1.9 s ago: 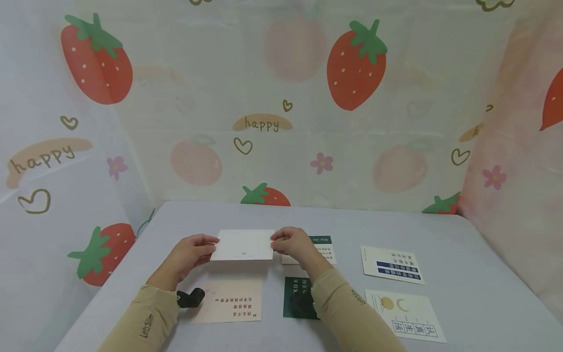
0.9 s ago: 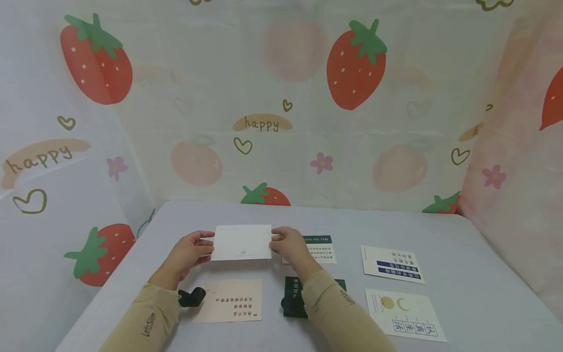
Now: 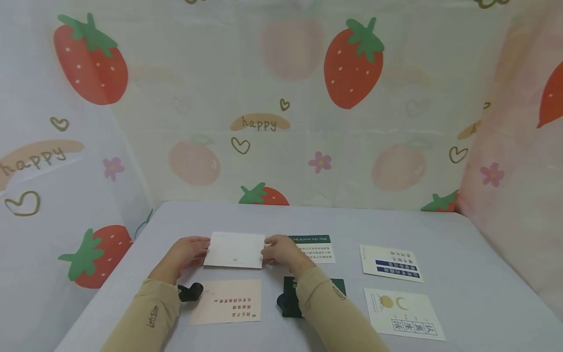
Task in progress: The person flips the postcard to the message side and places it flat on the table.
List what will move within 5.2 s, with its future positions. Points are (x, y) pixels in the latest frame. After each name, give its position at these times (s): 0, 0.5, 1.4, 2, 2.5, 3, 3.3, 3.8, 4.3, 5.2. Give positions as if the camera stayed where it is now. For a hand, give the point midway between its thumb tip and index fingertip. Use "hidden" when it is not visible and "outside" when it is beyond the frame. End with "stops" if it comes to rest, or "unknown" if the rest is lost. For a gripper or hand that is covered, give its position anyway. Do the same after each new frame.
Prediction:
left hand: (212, 237) (213, 239) (210, 237) (211, 236) (221, 232) (237, 230) (245, 230) (257, 232) (267, 236) (276, 239)
right hand: (261, 242) (261, 243) (261, 242) (263, 240) (275, 233) (286, 229) (294, 228) (308, 227) (319, 230) (326, 232)

